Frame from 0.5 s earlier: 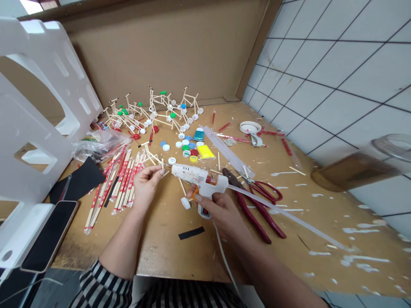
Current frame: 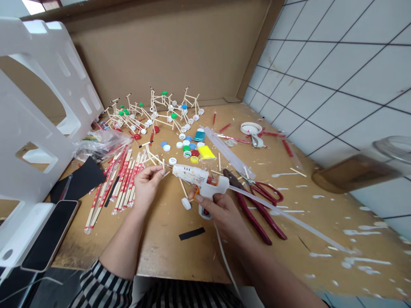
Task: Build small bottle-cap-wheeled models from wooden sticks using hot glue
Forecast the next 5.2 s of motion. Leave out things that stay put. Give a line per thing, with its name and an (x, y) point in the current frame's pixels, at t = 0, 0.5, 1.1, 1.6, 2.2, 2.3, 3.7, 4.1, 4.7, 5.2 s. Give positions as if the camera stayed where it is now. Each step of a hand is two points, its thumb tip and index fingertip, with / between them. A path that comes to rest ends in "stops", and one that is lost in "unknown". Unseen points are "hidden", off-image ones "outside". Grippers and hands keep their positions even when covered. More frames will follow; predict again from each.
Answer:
white hot glue gun: (202, 181) (202, 182) (202, 183) (199, 190) (199, 191) (199, 191) (220, 183) (303, 184) (300, 187) (301, 188)
right hand: (191, 191)/(186, 198) (191, 192)/(188, 199) (192, 193)/(189, 198) (194, 197)/(190, 196) (194, 198)/(192, 198) (194, 198)/(193, 199) (209, 193)/(208, 200) (285, 178)/(289, 185) (289, 188)/(303, 192) (179, 183)/(185, 183)

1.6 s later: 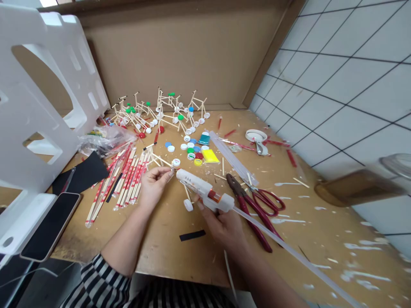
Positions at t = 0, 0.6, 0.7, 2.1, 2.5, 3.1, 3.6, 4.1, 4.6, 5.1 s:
white hot glue gun: (206, 192) (206, 193) (206, 193) (229, 187) (310, 194) (305, 197) stops
stick front frame with handlebar: (157, 159) (157, 160) (157, 159) (157, 159) (158, 160) (157, 160) (158, 161) (159, 160) (161, 164) (162, 167)
left hand: (175, 172)/(171, 170) (175, 171)/(172, 170) (176, 171)/(171, 170) (174, 174)/(169, 171) (175, 174)/(169, 171) (174, 174)/(169, 170) (175, 174)/(170, 171) (175, 174)/(171, 171) (178, 177)/(174, 174) (181, 179)/(177, 178)
right hand: (198, 199)/(194, 198) (198, 200)/(196, 201) (199, 200)/(197, 201) (214, 196)/(212, 204) (290, 187)/(294, 194) (293, 198)/(307, 202) (183, 184)/(188, 185) (185, 185)/(185, 189) (182, 191)/(183, 194) (182, 191)/(182, 193)

